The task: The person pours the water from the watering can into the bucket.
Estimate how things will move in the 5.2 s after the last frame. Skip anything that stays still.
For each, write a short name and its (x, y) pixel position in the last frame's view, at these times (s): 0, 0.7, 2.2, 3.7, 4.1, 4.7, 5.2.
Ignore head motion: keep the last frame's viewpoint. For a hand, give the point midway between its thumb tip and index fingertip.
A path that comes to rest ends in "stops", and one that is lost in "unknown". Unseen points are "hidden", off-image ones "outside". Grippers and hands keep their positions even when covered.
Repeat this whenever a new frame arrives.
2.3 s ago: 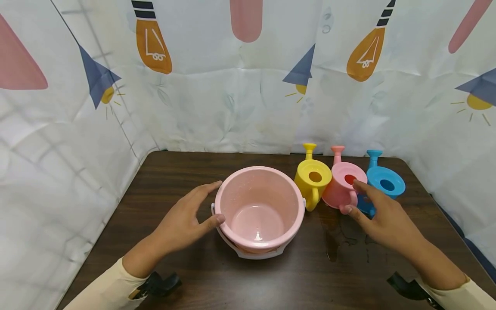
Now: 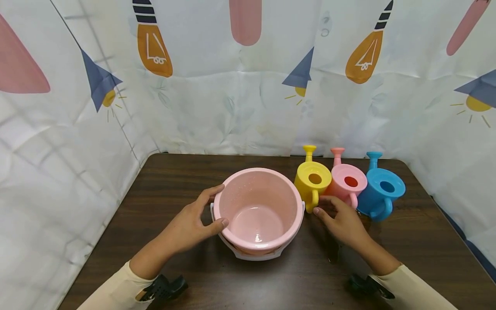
yellow watering can: (312, 181) (312, 181) (313, 185) (324, 179) (330, 177) (336, 175) (332, 177)
right hand: (311, 205) (306, 205) (321, 205) (350, 190) (360, 184) (372, 176) (370, 174)

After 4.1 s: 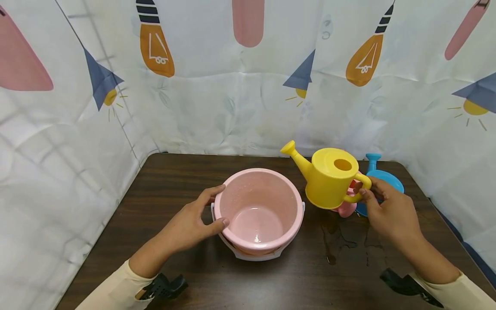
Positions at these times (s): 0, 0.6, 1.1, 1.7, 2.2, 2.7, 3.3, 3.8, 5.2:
yellow watering can: (330, 178) (337, 176) (333, 178) (326, 181) (320, 185) (318, 184) (316, 183) stops
right hand: (360, 185) (372, 177) (370, 175) (362, 172) (351, 175) (345, 170) (338, 164) (332, 163) (330, 162)

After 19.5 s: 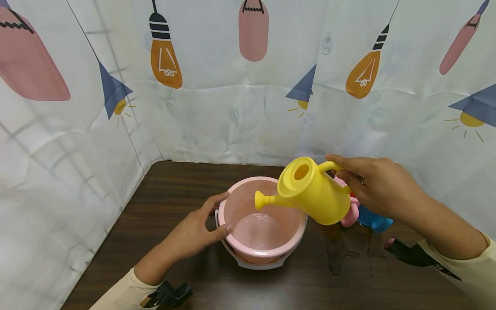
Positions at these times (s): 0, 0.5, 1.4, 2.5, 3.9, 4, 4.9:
yellow watering can: (314, 190) (313, 191) (313, 190) (311, 191) (302, 191) stops
right hand: (329, 167) (329, 167) (329, 167) (323, 168) (301, 166) (300, 166) (294, 167)

